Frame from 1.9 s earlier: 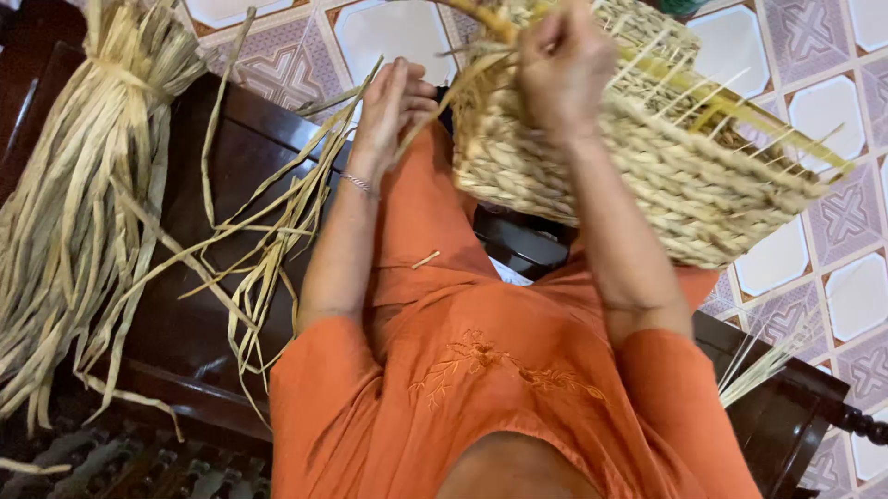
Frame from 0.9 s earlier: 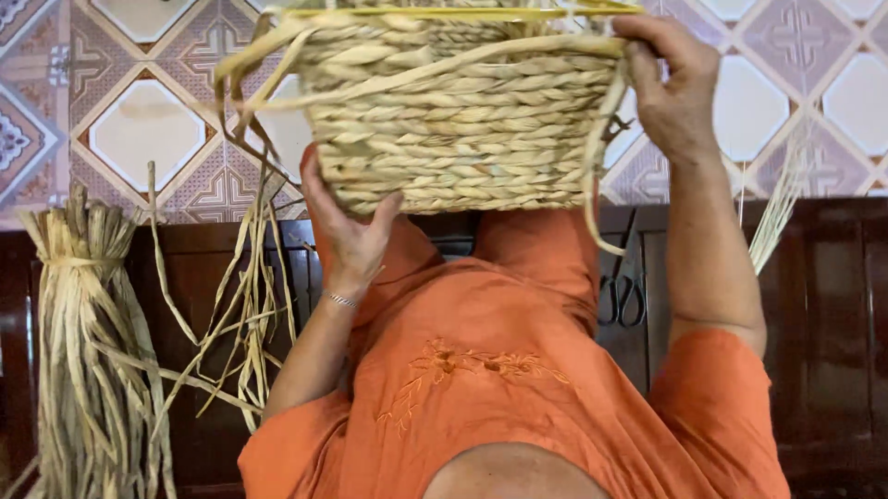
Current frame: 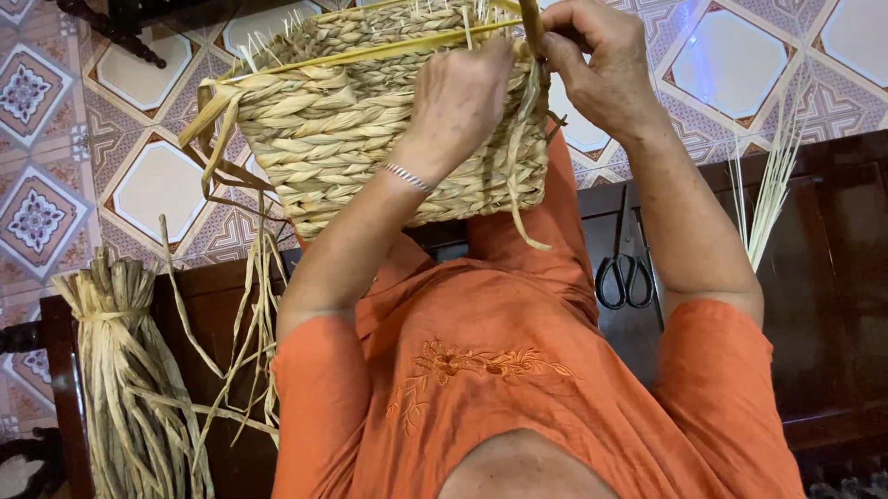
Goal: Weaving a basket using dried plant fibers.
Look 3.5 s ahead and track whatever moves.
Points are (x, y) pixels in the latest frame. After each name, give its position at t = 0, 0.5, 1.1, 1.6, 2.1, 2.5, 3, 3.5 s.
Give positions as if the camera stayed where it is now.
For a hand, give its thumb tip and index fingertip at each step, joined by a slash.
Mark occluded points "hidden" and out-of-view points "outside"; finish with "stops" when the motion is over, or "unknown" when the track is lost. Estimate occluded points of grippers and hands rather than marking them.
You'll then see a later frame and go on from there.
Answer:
left hand: (505, 58)/(499, 54) (509, 64)/(487, 86) (522, 102)/(519, 79) (454, 93)/(444, 61) (460, 118)/(460, 92) (536, 136)/(536, 113) (455, 54)/(456, 17) (496, 124)/(498, 112)
right hand: (540, 33)/(540, 37) (534, 38)/(537, 36) (542, 34)/(542, 32) (536, 72)/(517, 46) (507, 36)/(535, 2) (495, 63)/(499, 53) (507, 65)/(504, 60) (496, 56)/(490, 54)

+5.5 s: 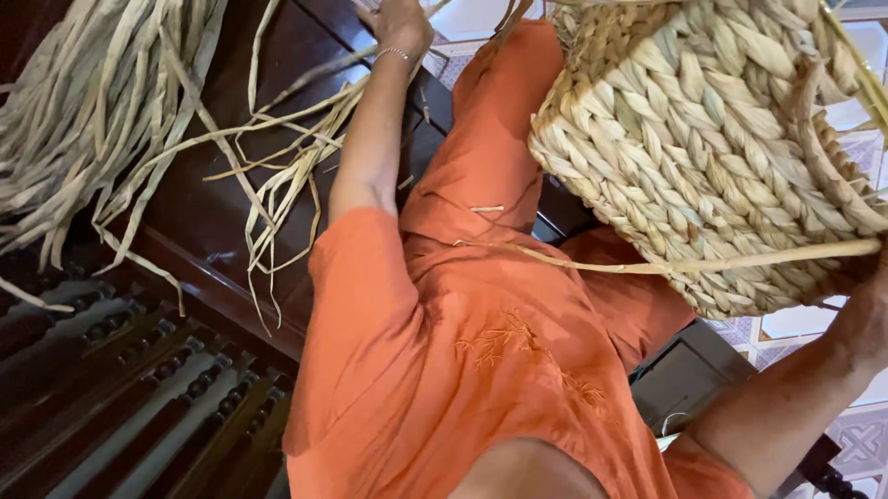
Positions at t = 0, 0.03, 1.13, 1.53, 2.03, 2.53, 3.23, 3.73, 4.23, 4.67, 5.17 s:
woven fiber basket: (708, 152) (709, 153) (841, 153) (806, 141) (823, 129) (810, 115) (820, 125) (802, 121) (764, 121) (740, 127) (780, 133)
single dried fiber strand: (340, 65) (341, 55) (753, 227) (776, 219) outside (816, 124) (887, 156) outside (798, 170) stops
left hand: (417, 15)/outside (417, 15)/outside (718, 229)/(751, 213) (751, 221)/(785, 212) outside (886, 189)/outside (852, 150)/outside (868, 178)/(871, 170) (869, 101)/outside (834, 122)/(818, 113) unknown
right hand: outside/(853, 251) outside/(853, 251) (817, 282)/(858, 145) outside outside (884, 206)/outside outside outside (825, 221)/outside (865, 208)/outside outside

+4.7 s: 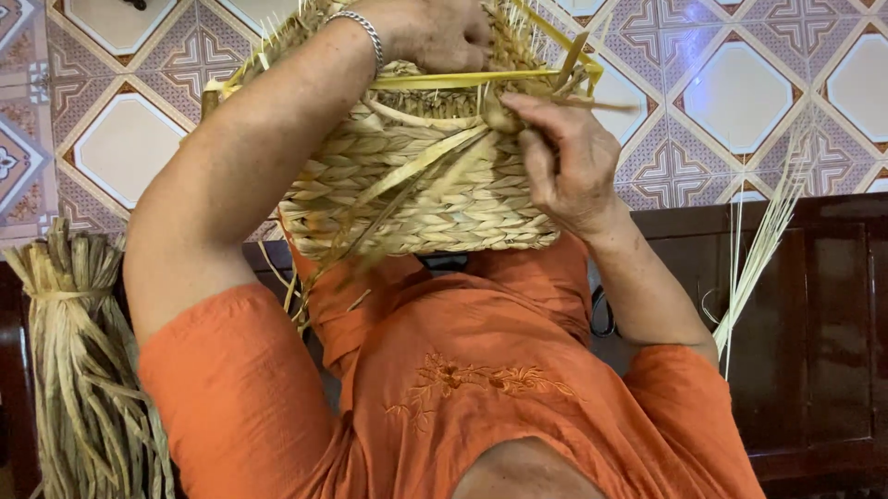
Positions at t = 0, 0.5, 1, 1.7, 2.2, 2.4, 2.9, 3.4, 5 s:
woven fiber basket: (416, 139) (419, 135) (427, 125) (423, 123) (423, 117) (420, 120) (419, 123) stops
single dried fiber strand: (427, 159) (433, 153) (427, 153) (416, 156) (416, 156) (416, 156) (416, 156) hidden (444, 118)
right hand: (522, 127)/(528, 111) (525, 100)/(520, 100) (510, 115)/(498, 98) (548, 107)/(542, 101) (528, 127)/(510, 131) (505, 133)/(496, 145) (538, 113)/(532, 115) (530, 84)/(523, 74) (543, 92)/(540, 87)

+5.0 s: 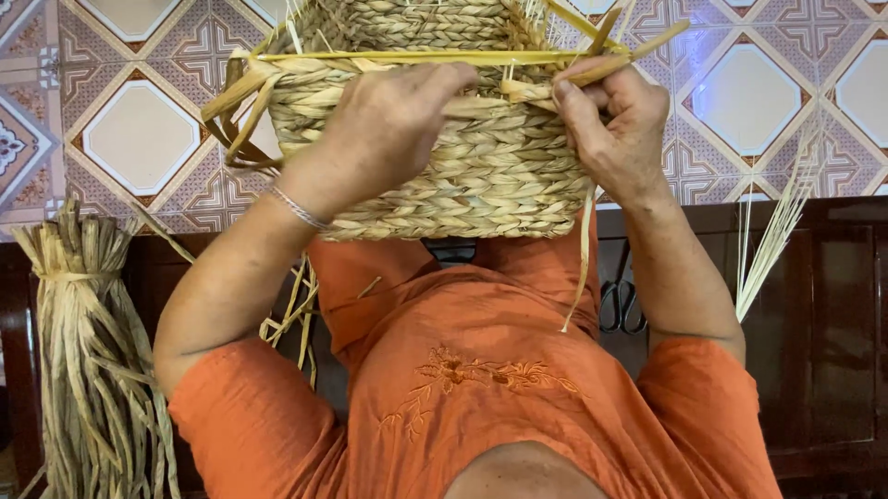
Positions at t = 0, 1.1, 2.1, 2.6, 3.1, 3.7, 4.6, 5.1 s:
woven fiber basket: (437, 118) (441, 128) (431, 117) (424, 117) (418, 120) (415, 119) (418, 126) (433, 127)
single dried fiber strand: (465, 107) hidden (450, 22) (577, 45) hidden hidden hidden (541, 167)
left hand: (433, 84)/(454, 74) (476, 45)/(487, 32) (542, 113)/(516, 81) (507, 109)/(507, 101) (513, 106)/(515, 103) (508, 103)/(491, 111) (516, 59)/(508, 86) (518, 45)/(521, 68)

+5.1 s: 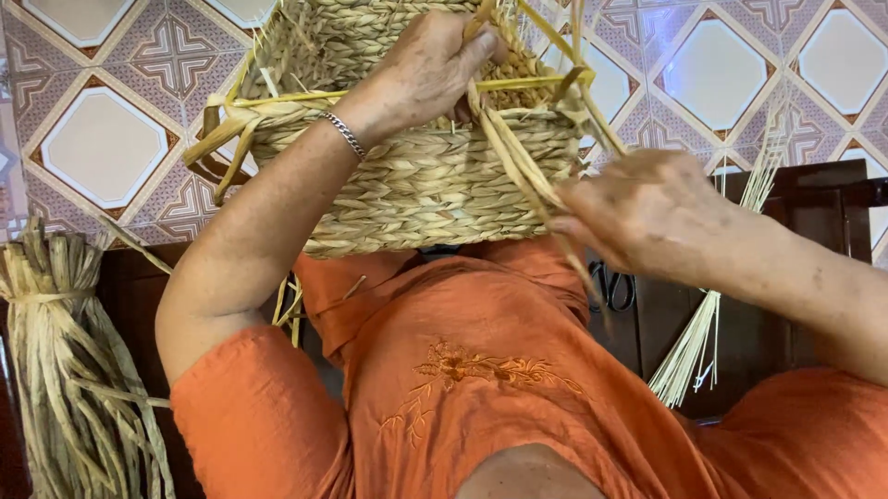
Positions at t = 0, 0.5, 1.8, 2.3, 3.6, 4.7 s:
left hand: (493, 37)/(498, 59) (488, 39)/(493, 50) (513, 102)/(504, 67) (529, 123)/(526, 101) (507, 83)/(499, 68) (505, 82)/(495, 71)

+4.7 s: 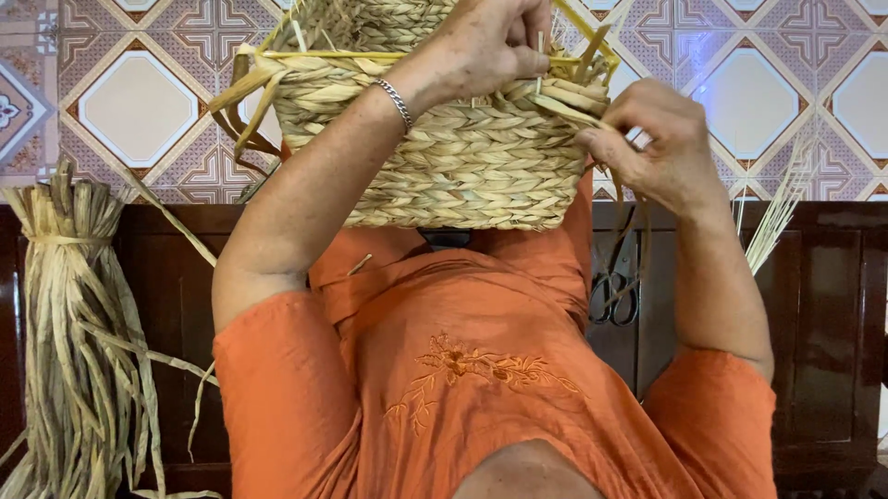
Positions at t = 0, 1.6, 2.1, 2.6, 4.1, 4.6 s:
woven fiber basket: (433, 108) hidden (510, 69) (496, 86) stops
tied bundle of dried fibers: (83, 333) hidden (175, 352) hidden (195, 349) (195, 349)

